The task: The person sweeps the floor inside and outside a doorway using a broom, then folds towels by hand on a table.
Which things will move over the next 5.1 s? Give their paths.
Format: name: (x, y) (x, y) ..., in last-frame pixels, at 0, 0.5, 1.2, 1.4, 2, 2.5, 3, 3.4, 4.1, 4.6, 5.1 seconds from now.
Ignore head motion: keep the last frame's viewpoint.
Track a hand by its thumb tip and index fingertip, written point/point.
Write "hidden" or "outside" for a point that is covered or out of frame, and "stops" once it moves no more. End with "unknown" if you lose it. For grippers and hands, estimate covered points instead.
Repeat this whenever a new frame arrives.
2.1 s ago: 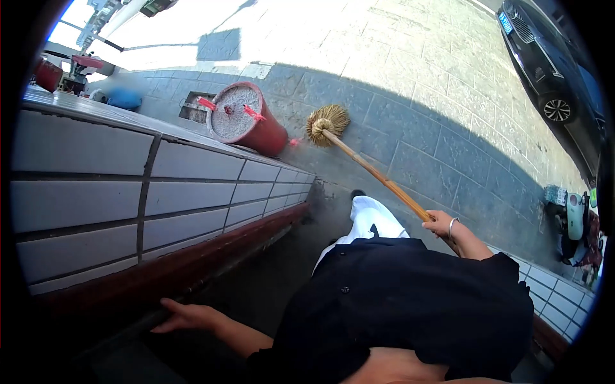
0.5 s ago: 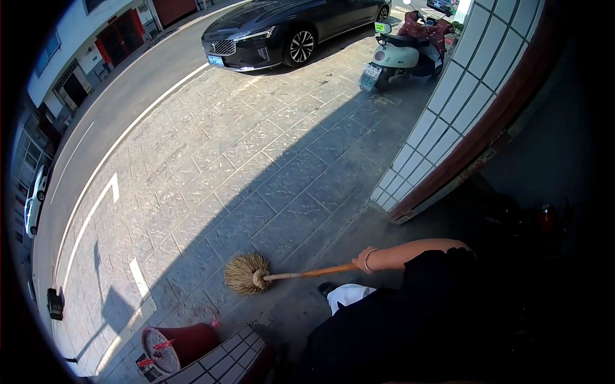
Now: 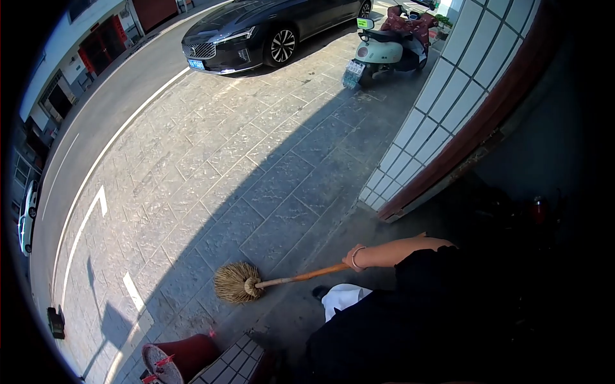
wooden-handled string mop (broom): hidden (278, 282) (292, 323) (318, 355) outside outside outside outside outside outside hidden

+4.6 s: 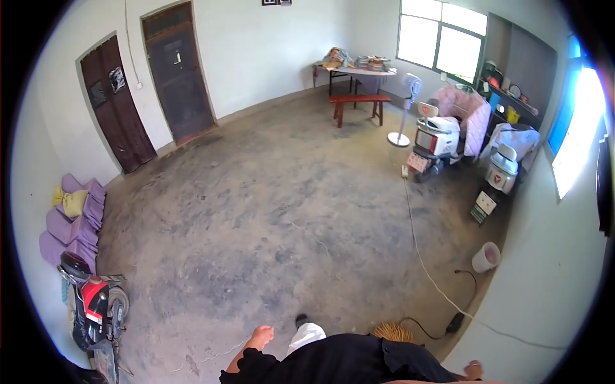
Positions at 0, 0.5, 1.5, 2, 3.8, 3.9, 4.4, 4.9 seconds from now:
left hand: (273, 328)/(272, 329) (257, 269)/(257, 269) (278, 226)/(279, 230) (272, 167)/(271, 169) (292, 124)/(290, 127) (293, 126)/(291, 128) (294, 106)/(294, 109) (291, 99)/(291, 101)
right hand: (464, 369)/(469, 364) (386, 246)/(388, 244) (358, 167)/(357, 169) (362, 176)/(361, 179) (328, 120)/(329, 123) (329, 113)/(329, 116) (325, 104)/(325, 107) (319, 97)/(320, 99)

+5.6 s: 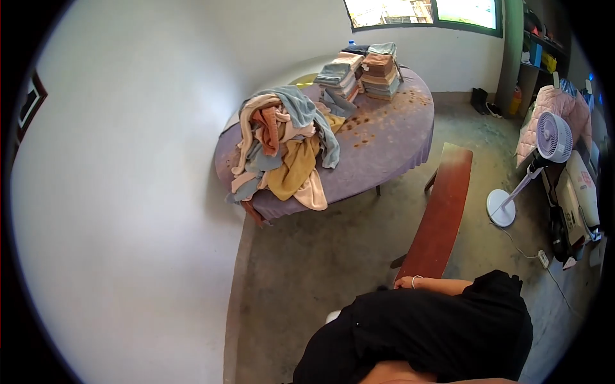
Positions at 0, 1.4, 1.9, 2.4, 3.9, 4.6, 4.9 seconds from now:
red wooden bench: (441, 213) (441, 213) (441, 213) (441, 213) (407, 259) (405, 264) (423, 215)
left hand: (328, 325)/(328, 328) (316, 218)/(315, 222) (345, 215)/(347, 221) (381, 239)/(387, 244) (408, 228)/(405, 232) (409, 238)/(403, 241) (408, 242)/(403, 244)
right hand: (396, 291)/(393, 289) (401, 232)/(398, 239) (433, 188)/(435, 196) (439, 158)/(439, 162) (412, 139)/(401, 142) (416, 139)/(400, 145) (408, 142)/(392, 143)

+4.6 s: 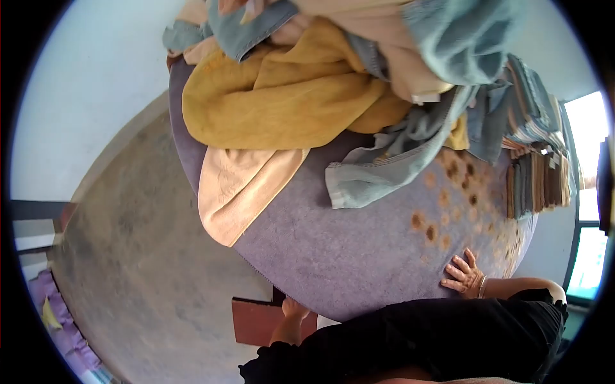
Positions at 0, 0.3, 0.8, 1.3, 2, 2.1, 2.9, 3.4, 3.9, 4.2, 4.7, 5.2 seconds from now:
red wooden bench: (264, 323) (327, 329) (449, 315) stops
grey-blue towel with gold lettering: (396, 165) (396, 165) (396, 165) (396, 165) (448, 101) (442, 94) (444, 101) (480, 188) (463, 200) (503, 213) (477, 265) (448, 284)
left hand: (307, 297)/(301, 288) (303, 295)/(299, 287) (285, 284)/(282, 284) (394, 287)/(389, 276) (445, 181)/(447, 160) (438, 177)/(436, 155) (450, 179)/(441, 165) (486, 267)/(492, 258) (470, 301)/(484, 289) (465, 299)/(473, 289) (445, 333)/(446, 327) (404, 367)/(403, 368)
right hand: (450, 301)/(438, 284) (443, 305)/(439, 280) (455, 288)/(464, 270) (537, 241)/(543, 236) (547, 229)/(547, 224) (546, 224)/(545, 218) (568, 242)/(566, 227) (544, 226)/(541, 210) (489, 169)/(499, 148) (547, 223)/(541, 214) (488, 298)/(488, 291) (478, 245)/(483, 231)

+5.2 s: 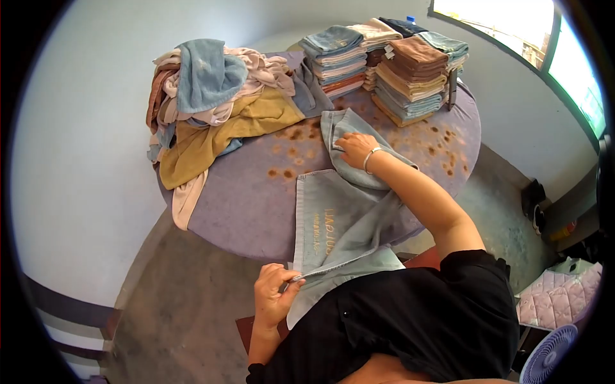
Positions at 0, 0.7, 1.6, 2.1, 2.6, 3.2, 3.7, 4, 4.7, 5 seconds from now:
grey-blue towel with gold lettering: (348, 204) (353, 180) (344, 210) (347, 208) (344, 204) (341, 207) (340, 210) (327, 215) (328, 216) (334, 209)
left hand: (302, 279)/(296, 277) (174, 279)/(181, 271) (252, 222)/(250, 219) (254, 234)/(251, 230) (257, 232)/(254, 228) (255, 235)/(253, 232) (268, 248)/(267, 242) (259, 247)/(257, 241) (244, 231)/(244, 228) (249, 235)/(248, 235)
right hand: (342, 156)/(339, 146) (464, 134)/(458, 122) (377, 172)/(376, 172) (381, 178)/(380, 175) (382, 178)/(381, 177) (387, 172)/(383, 167) stops

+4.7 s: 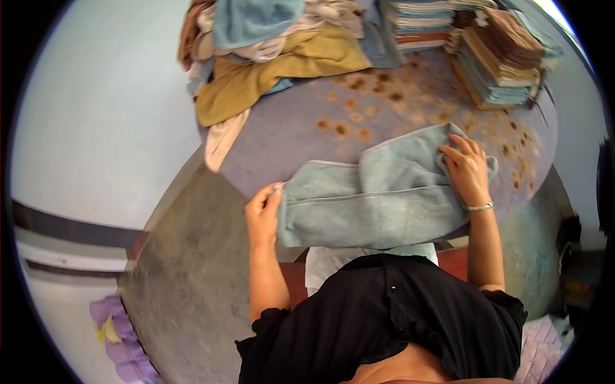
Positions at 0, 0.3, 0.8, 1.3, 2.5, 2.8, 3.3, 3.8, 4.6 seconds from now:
grey-blue towel with gold lettering: (377, 197) (384, 192) (385, 194) (379, 200) (379, 202) (383, 219) (393, 228) (403, 164) (392, 164)
left hand: (278, 191)/(279, 186) (282, 196)/(281, 194) (272, 193)/(275, 190) (231, 202)/(235, 195) (170, 203)/(169, 194) (171, 202)/(167, 191) (173, 216)/(168, 205) (242, 135)/(239, 129) (253, 136)/(251, 131)
right hand: (451, 156)/(446, 148) (453, 158)/(449, 153) (454, 151)/(452, 145) (474, 147)/(471, 141) (563, 157)/(561, 146) (560, 176)/(559, 167) (590, 199)/(592, 186) (522, 127)/(524, 122) (509, 127)/(514, 118)

